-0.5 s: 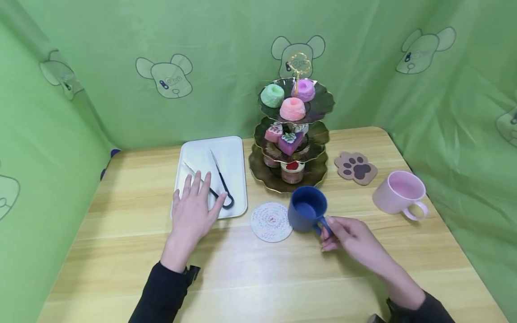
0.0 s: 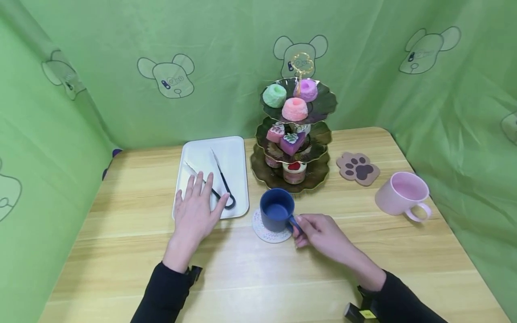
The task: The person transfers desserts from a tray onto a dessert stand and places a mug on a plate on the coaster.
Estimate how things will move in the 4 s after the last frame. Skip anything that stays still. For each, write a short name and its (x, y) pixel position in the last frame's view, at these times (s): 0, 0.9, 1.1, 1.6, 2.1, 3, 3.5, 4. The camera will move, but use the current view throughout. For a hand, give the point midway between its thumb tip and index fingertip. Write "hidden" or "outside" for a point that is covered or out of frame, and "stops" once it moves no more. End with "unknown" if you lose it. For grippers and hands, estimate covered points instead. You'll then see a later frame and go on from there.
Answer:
brown paw-print coaster: (357, 169) (357, 169) (357, 169) (360, 168) (351, 175) (336, 209) stops
right hand: (297, 226) (307, 211) (333, 185) (346, 162) (341, 169) (331, 206) (343, 200) (435, 203)

